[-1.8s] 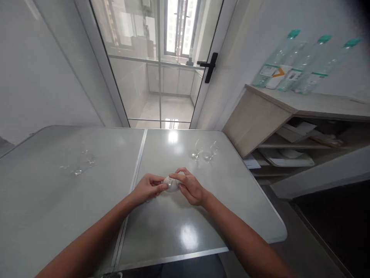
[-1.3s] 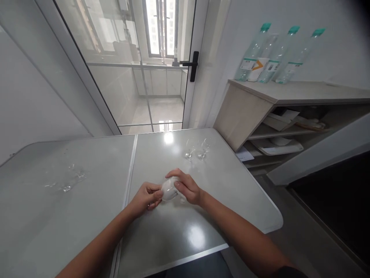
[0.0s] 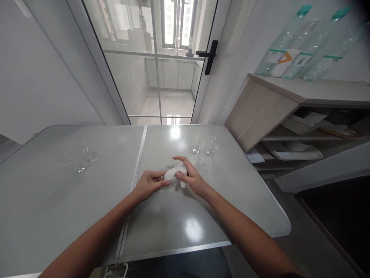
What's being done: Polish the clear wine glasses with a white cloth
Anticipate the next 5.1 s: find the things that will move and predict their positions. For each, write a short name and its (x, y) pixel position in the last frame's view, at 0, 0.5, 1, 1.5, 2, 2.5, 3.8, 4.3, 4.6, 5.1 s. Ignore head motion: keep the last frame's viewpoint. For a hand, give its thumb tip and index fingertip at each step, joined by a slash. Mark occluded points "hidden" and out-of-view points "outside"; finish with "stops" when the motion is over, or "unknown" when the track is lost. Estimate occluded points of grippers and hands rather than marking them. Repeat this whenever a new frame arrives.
white cloth: (177, 175) (190, 150) (176, 167) (167, 169) (176, 169) (170, 170) (170, 174) (167, 185) (171, 177) (172, 179)
clear wine glass: (171, 177) (167, 169) (167, 166) (166, 173) (173, 174) (168, 176) (167, 171) (163, 175) (161, 172) (161, 171)
left hand: (170, 181)/(171, 178) (164, 174)/(168, 165) (160, 172)/(164, 176) (161, 179)/(160, 184) (168, 180)/(165, 181) (164, 180)/(164, 184) (165, 175)/(160, 158) (159, 174)/(164, 161) (160, 176)/(160, 160) (162, 175)/(161, 160)
right hand: (177, 171)/(174, 159) (194, 155)/(196, 145) (181, 166)/(175, 162) (168, 187)/(159, 174) (185, 159)/(176, 164) (166, 186)/(157, 176) (172, 172)/(165, 170) (165, 183)/(162, 187) (164, 180)/(166, 180) (167, 175)/(169, 179)

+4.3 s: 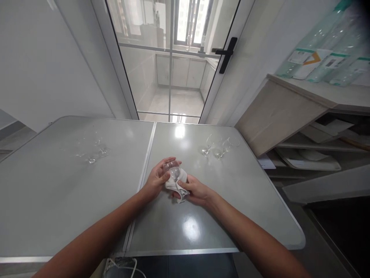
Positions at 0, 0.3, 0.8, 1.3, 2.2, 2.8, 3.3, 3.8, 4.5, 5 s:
white cloth: (177, 184) (181, 176) (182, 178) (187, 167) (195, 166) (197, 162) (182, 171) (183, 175) (191, 165) (185, 172)
clear wine glass: (173, 174) (171, 170) (171, 169) (172, 168) (183, 184) (177, 177) (172, 168) stops
left hand: (170, 172)/(174, 159) (171, 174)/(171, 158) (173, 174)/(171, 158) (174, 177)/(164, 159) (182, 193)/(187, 186) (179, 188)/(176, 173) (174, 176)/(169, 158) (172, 176)/(172, 158) (169, 174)/(169, 157) (174, 179)/(171, 160)
right hand: (177, 182)/(172, 185) (174, 178)/(176, 178) (178, 173)/(179, 178) (195, 160)/(191, 162) (187, 166)/(190, 166) (192, 163)/(192, 166) (178, 178)/(175, 175) (178, 179)/(179, 182) (191, 164)/(185, 163) (183, 176)/(178, 156)

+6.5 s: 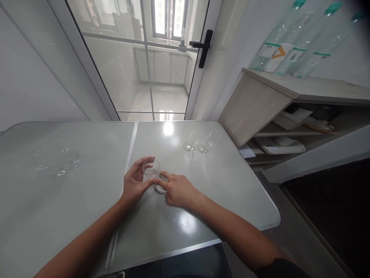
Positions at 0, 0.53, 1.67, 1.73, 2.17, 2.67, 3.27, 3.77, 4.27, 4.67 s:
white cloth: (161, 185) (187, 173) hidden hidden (166, 187) (177, 183) hidden hidden (173, 173) (174, 171)
clear wine glass: (152, 170) (197, 157) (210, 151) stops
clear wine glass: (53, 164) (53, 164) (53, 164) (53, 164) (53, 164) (53, 164) (35, 173) (20, 178) (62, 164) (155, 175)
left hand: (158, 178)/(149, 158) (156, 170)/(155, 161) (154, 170)/(157, 168) (154, 170)/(157, 169) (149, 170)/(143, 183) (59, 157)/(75, 159) (61, 161)/(25, 169) (38, 168)/(15, 176) (79, 163)/(61, 155) (157, 184)/(155, 169)
right hand: (168, 193)/(154, 181) (194, 181)/(192, 177) (206, 171)/(207, 164) (203, 172)/(202, 169) (171, 189)/(167, 187) (177, 185)/(179, 185) unknown

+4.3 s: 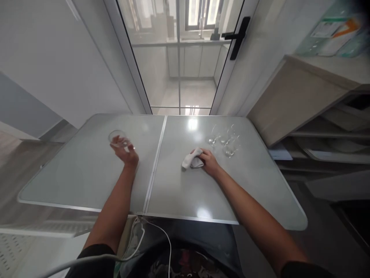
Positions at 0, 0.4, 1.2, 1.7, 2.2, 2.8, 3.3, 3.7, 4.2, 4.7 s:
white cloth: (193, 159) (194, 158) (188, 150) (185, 158) (185, 161) (186, 162) (188, 160) (190, 156) (185, 164) (190, 155)
clear wine glass: (120, 141) (178, 159) (182, 155) (182, 160) (183, 162) (184, 163) (184, 164) (186, 158) (181, 165) (186, 156)
left hand: (131, 141)/(120, 135) (179, 165)/(179, 154) (181, 163)/(178, 151) (178, 165)/(180, 153) (182, 169)/(183, 157) (183, 168)/(182, 158) (182, 168)/(185, 169) (182, 163)/(183, 155) (176, 161)/(182, 162) (179, 158)/(179, 159)
right hand: (195, 154)/(193, 156) (196, 154)/(199, 151) (192, 155)/(197, 156) (189, 164)/(188, 149) (191, 155)/(187, 145) (191, 156)/(188, 146) (194, 158)/(188, 148) (196, 150)/(194, 142) (188, 173)/(181, 162) (193, 154)/(190, 146)

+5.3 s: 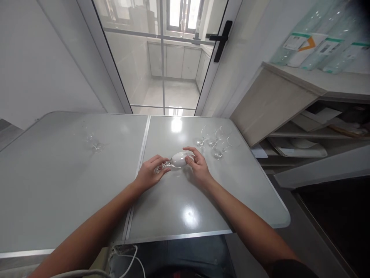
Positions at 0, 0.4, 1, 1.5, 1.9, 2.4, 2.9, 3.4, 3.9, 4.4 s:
white cloth: (182, 159) (180, 168) (180, 163) (183, 167) (179, 161) (183, 165) (181, 164) (201, 143) (179, 166) (173, 162)
clear wine glass: (176, 161) (174, 170) (175, 166) (176, 170) (175, 163) (175, 168) (176, 166) (172, 161) (176, 168) (173, 167)
left hand: (170, 168)/(170, 163) (168, 169)/(164, 177) (169, 171)/(170, 171) (167, 174)/(170, 180) (166, 169)/(169, 166) (166, 171)/(167, 176) (170, 171)/(171, 173) (166, 166)/(167, 166) (169, 173)/(168, 174) (166, 171)/(164, 175)
right hand: (185, 156)/(183, 150) (187, 173)/(179, 166) (185, 164)/(179, 154) (191, 164)/(188, 158) (186, 156)/(183, 149) (190, 158)/(184, 152) (188, 157)/(185, 153) (210, 143)/(206, 136) (185, 170)/(180, 173) (177, 175)/(168, 163)

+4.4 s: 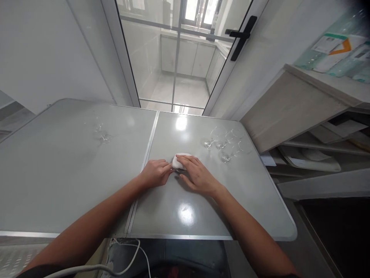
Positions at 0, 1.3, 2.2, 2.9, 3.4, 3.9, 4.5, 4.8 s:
white cloth: (180, 161) (185, 153) (185, 155) (192, 172) (187, 161) (195, 160) (198, 167) (188, 167)
clear wine glass: (180, 166) (180, 160) (180, 160) (187, 177) (181, 154) (183, 169) (188, 168) (185, 159)
left hand: (172, 169)/(169, 173) (173, 166)/(168, 172) (170, 161)/(166, 170) (177, 177)/(175, 177) (176, 161)/(170, 171) (178, 174)/(171, 179) (179, 171)/(173, 175) (178, 165)/(173, 175)
right hand: (183, 174)/(175, 161) (183, 171)/(170, 158) (185, 171)/(174, 161) (188, 160)/(183, 168) (192, 162)/(193, 144) (179, 172)/(174, 169) (201, 150)/(186, 157) (197, 155)/(179, 151)

